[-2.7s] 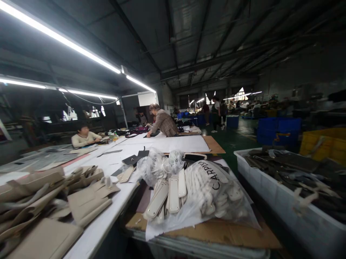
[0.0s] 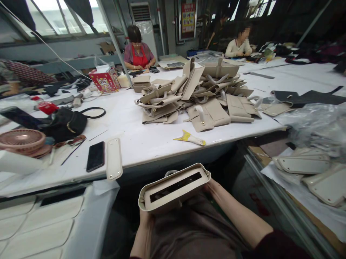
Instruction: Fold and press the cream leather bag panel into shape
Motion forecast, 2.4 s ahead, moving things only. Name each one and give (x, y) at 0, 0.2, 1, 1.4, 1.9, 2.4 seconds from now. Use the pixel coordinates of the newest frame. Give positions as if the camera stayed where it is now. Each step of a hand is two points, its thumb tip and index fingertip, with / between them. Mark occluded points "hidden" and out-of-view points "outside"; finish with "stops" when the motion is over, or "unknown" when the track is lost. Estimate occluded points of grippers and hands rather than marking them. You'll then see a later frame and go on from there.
left hand: (151, 191)/(150, 188) (140, 186)/(148, 200) (141, 203)/(142, 208) (140, 202)/(140, 212) (146, 198)/(142, 212) (145, 195)/(141, 208)

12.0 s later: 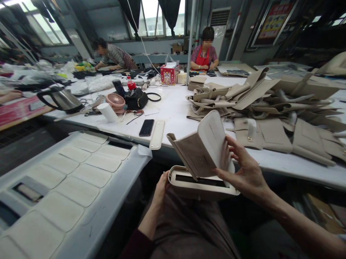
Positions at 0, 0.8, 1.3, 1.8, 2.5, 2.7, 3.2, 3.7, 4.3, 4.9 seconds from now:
beige leather bag shell with handle: (201, 189) (198, 192) (201, 190) (202, 188) (197, 192) (194, 192) (192, 193) (197, 192) (187, 190) (191, 164)
beige insert with cream oval base: (203, 150) (200, 167) (201, 157) (204, 157) (200, 168) (198, 170) (193, 180) (199, 176) (204, 179) (205, 179)
right hand: (214, 168)/(226, 138) (217, 175)/(212, 152) (209, 169)/(215, 143) (216, 167)/(222, 140) (213, 177)/(208, 154) (212, 179)/(203, 158) (208, 194)/(197, 176) (194, 178)/(196, 177) (183, 179)/(182, 175) (182, 180)/(181, 173)

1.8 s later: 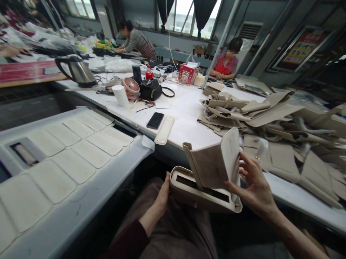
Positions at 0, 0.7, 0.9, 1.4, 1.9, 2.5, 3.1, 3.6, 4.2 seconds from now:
beige leather bag shell with handle: (203, 196) (197, 199) (195, 199) (192, 199) (197, 199) (188, 194) (196, 169) (196, 168) (199, 168)
beige insert with cream oval base: (215, 165) (207, 176) (204, 177) (197, 186) (203, 183) (208, 187) stops
left hand: (168, 174)/(177, 173) (168, 174)/(179, 174) (168, 173)/(179, 173) (169, 173)/(180, 174) (169, 172)/(180, 172) (169, 170)/(179, 172) (171, 171)/(177, 172) (173, 172)/(169, 182) (174, 171)/(168, 179)
right hand: (227, 179)/(240, 153) (219, 188)/(220, 164) (216, 190)/(213, 166) (210, 204)/(201, 183) (198, 184)/(199, 183) (185, 182)/(184, 177) (185, 182)/(184, 175) (182, 188)/(184, 175) (183, 186)/(184, 175)

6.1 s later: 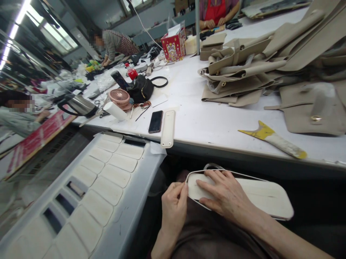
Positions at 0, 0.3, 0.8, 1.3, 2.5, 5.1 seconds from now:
beige leather bag shell with handle: (216, 168) (217, 168) (217, 168) (216, 168) (221, 169) (237, 175)
left hand: (187, 186)/(191, 189) (187, 182)/(190, 190) (184, 181)/(188, 191) (186, 180)/(184, 187) (191, 179)/(188, 178) (270, 217)/(286, 216)

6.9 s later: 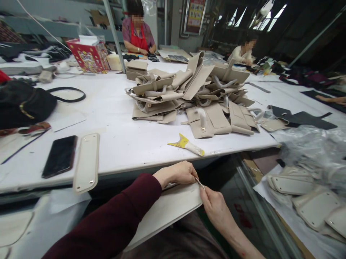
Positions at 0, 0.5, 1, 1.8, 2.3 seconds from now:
beige leather bag shell with handle: (171, 221) (169, 223) (171, 226) (170, 228) (159, 196)
beige insert with cream oval base: (167, 209) (165, 211) (167, 212) (167, 214) (161, 216)
left hand: (193, 181)/(199, 182) (193, 183)/(199, 184) (193, 184)/(199, 184) (193, 186)/(196, 182) (155, 193)/(161, 172)
right hand: (200, 186)/(200, 199) (200, 188)/(200, 201) (200, 184)/(200, 200) (193, 186)/(196, 198) (193, 186)/(189, 185)

